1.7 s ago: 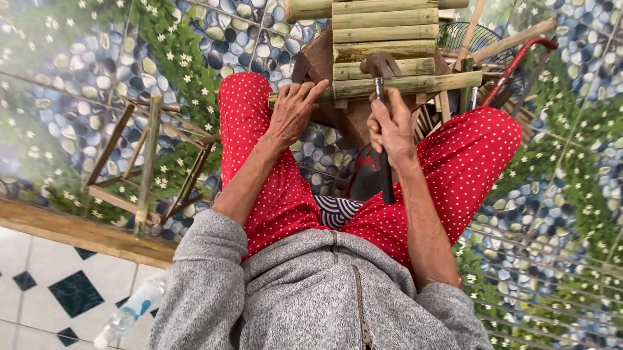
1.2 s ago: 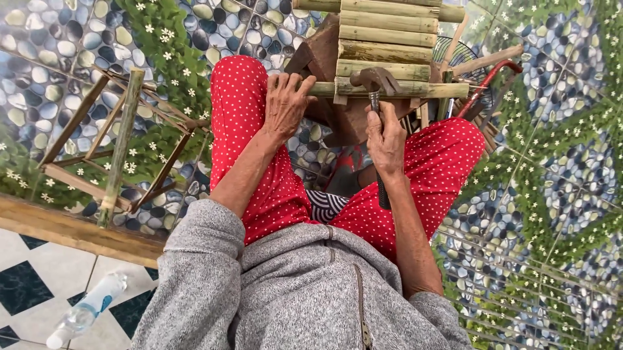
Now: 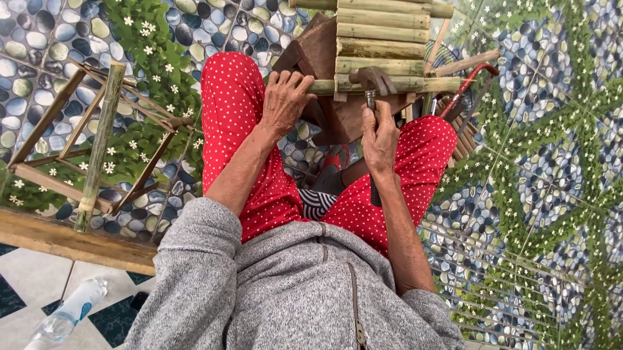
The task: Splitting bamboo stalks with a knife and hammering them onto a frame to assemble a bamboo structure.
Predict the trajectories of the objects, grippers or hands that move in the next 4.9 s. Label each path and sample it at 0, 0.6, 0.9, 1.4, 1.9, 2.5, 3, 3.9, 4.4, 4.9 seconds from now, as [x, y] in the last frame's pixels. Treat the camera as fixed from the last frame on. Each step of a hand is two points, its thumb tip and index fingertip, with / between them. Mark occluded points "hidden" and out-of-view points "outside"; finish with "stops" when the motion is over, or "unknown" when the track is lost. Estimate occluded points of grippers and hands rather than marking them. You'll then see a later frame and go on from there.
claw hammer: [371, 113] [371, 112] [367, 116] [397, 118] [406, 113] [402, 105] [418, 81] [410, 35] [447, 50] [433, 83]
slatted bamboo panel: [382, 45] [381, 48] [381, 47] [383, 45] [375, 46] [360, 44] [360, 40] [355, 52] [359, 48] [327, 56]
left hand: [315, 95]/[308, 83] [316, 94]/[310, 82] [315, 94]/[310, 82] [321, 85]/[314, 70] [328, 4]/outside [297, 29]/[298, 16] [297, 76]/[289, 60] [334, 145]/[326, 132] [368, 75]/[385, 51] [284, 62]/[255, 45]
right hand: [367, 113]/[364, 111] [369, 112]/[365, 112] [364, 112]/[361, 115] [398, 111]/[391, 111] [407, 110]/[406, 100] [406, 99]/[402, 93] [419, 69]/[406, 73] [413, 18]/[402, 13] [444, 36]/[437, 40] [435, 68]/[425, 78]

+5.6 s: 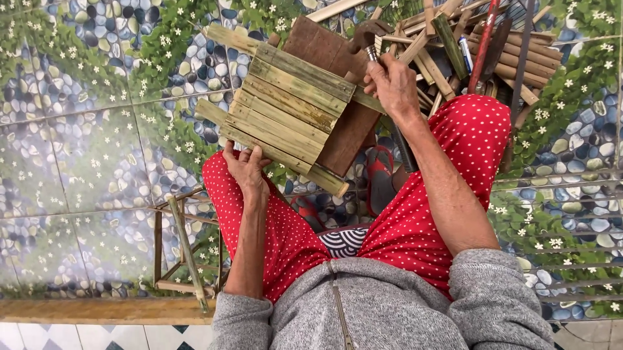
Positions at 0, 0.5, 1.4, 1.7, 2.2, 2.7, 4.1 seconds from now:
claw hammer: [381, 78] [379, 74] [380, 73] [384, 65] [384, 74] [385, 95] [477, 1]
slatted bamboo panel: [287, 107] [286, 104] [292, 91] [292, 91] [293, 97] [288, 91] [292, 96]
left hand: [257, 145]/[230, 140] [269, 150]/[258, 147] [271, 138]/[247, 137] [310, 79]/[304, 50] [313, 73]/[314, 44] [314, 70]/[314, 42] [310, 67]/[316, 41]
right hand: [371, 64]/[369, 70] [370, 56]/[367, 66] [370, 53]/[367, 66] [374, 50]/[371, 64] [372, 62]/[369, 74] [374, 89]/[381, 96] [440, 18]/[442, 8]

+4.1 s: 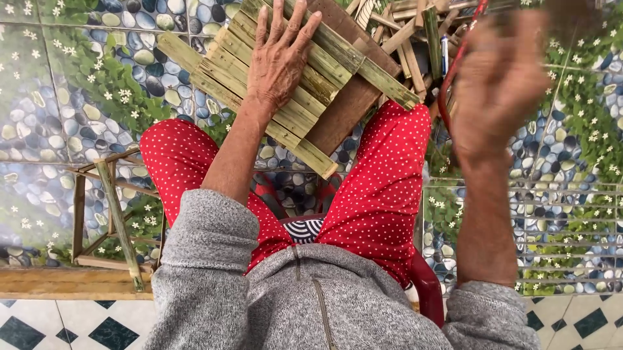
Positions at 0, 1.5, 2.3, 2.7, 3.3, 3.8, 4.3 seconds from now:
claw hammer: [526, 29] hidden [381, 142] [384, 151] [386, 106] [399, 98] [395, 97]
left hand: [304, 40]/[319, 11] [290, 45]/[318, 13] [287, 47]/[318, 12] [299, 45]/[318, 12] [301, 45]/[317, 13] [288, 49]/[317, 12] [291, 51]/[317, 14]
right hand: [483, 36]/[485, 23] [510, 14]/outside [368, 134]/[381, 123] [383, 170]/[373, 153] [391, 131]/[392, 138] [402, 120]/[402, 127] [397, 121]/[398, 132]

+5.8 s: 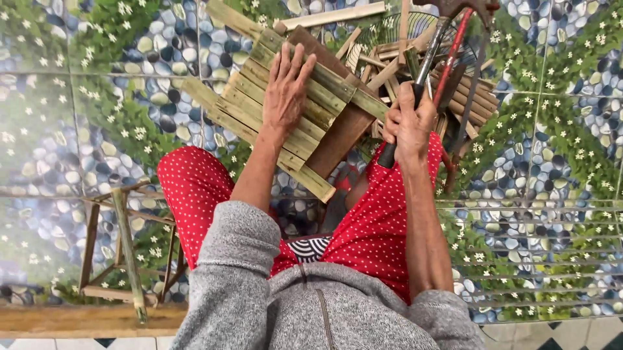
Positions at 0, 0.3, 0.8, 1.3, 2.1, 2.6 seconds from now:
claw hammer: [424, 70] [430, 51] [407, 59] [358, 55] [325, 68] [296, 106]
left hand: [288, 86]/[312, 53] [302, 89]/[315, 58] [289, 85]/[310, 56] [240, 41]/[243, 27] [244, 58]/[252, 61] [246, 55]/[250, 57]
right hand: [404, 87]/[401, 96] [411, 64]/[408, 82] [390, 69]/[388, 70] [358, 73]/[347, 88] [329, 87]/[334, 87] [311, 120]/[321, 109]

